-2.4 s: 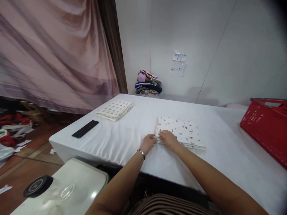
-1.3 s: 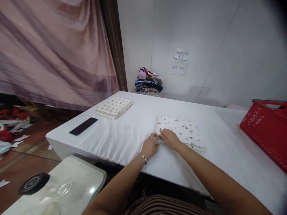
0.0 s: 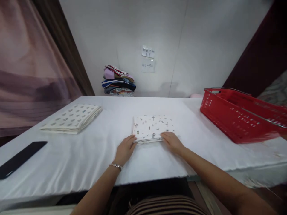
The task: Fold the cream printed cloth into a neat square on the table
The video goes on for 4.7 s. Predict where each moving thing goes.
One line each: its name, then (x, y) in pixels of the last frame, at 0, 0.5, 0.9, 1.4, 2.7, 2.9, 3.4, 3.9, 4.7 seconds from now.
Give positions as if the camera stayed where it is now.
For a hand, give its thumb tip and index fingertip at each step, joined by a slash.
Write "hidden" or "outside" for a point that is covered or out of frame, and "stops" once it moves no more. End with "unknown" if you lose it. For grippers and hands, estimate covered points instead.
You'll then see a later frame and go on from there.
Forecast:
left hand: (136, 143)/(137, 139) (135, 143)/(136, 139) (135, 144)/(137, 139) (134, 144)/(136, 138) (151, 140)/(153, 136) (154, 141)/(155, 135) (156, 140)/(157, 136) (155, 140)/(158, 137) (163, 142)/(164, 141)
right hand: (163, 139)/(160, 137) (177, 132)/(180, 137) (175, 134)/(178, 138) (174, 131)/(174, 134) (174, 140)/(171, 136) (172, 141)/(169, 136) (170, 140)/(166, 136) stops

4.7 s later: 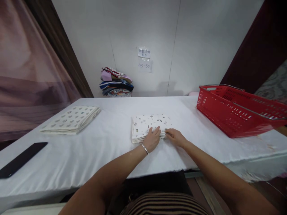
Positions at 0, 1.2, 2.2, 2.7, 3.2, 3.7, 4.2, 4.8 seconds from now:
left hand: (159, 139)/(160, 138) (156, 141)/(159, 140) (159, 122)/(157, 117) (166, 130)/(167, 127) (171, 136)/(171, 130) (170, 137)/(172, 131) (172, 139)/(173, 131) (171, 139)/(171, 133)
right hand: (166, 135)/(164, 133) (164, 138)/(162, 138) (165, 139)/(162, 140) (166, 140)/(166, 139) (173, 139)/(172, 138) (175, 139)/(173, 139) (183, 137)/(179, 134) (179, 131)/(179, 137)

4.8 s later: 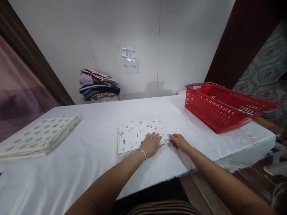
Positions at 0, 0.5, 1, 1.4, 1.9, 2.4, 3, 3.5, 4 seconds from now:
left hand: (161, 145)/(162, 137) (162, 147)/(162, 138) (154, 154)/(153, 143) (114, 166)/(112, 159) (121, 160)/(121, 161) (119, 158)/(121, 161) (126, 157)/(122, 163) (127, 152)/(122, 153) (125, 153)/(120, 152)
right hand: (169, 135)/(170, 140) (164, 136)/(167, 140) (165, 140)/(168, 139) (156, 139)/(155, 138) (125, 155)/(123, 155) (124, 159)/(122, 156) (125, 150)/(126, 151) (127, 147)/(126, 148) (125, 153)/(124, 154)

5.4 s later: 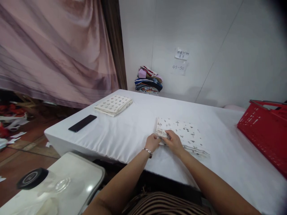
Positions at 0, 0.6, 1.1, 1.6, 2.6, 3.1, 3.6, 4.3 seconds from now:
right hand: (164, 137)/(163, 134) (161, 143)/(160, 135) (163, 140)/(161, 133) (162, 141)/(159, 134) (162, 140)/(161, 137) (162, 141)/(160, 138) stops

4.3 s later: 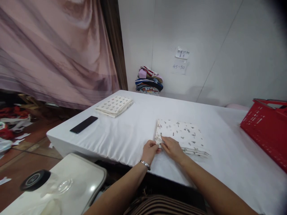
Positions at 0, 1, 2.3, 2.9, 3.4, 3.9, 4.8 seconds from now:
left hand: (160, 145)/(156, 144) (160, 146)/(157, 145) (159, 143)/(155, 142) (159, 144)/(155, 142) (160, 137)/(155, 138) (159, 139)/(153, 136) (161, 142)/(156, 138)
right hand: (162, 143)/(160, 138) (161, 145)/(159, 138) (162, 144)/(159, 140) (162, 145)/(159, 141) (163, 150)/(158, 141) (204, 151)/(199, 147) (204, 144)/(205, 148)

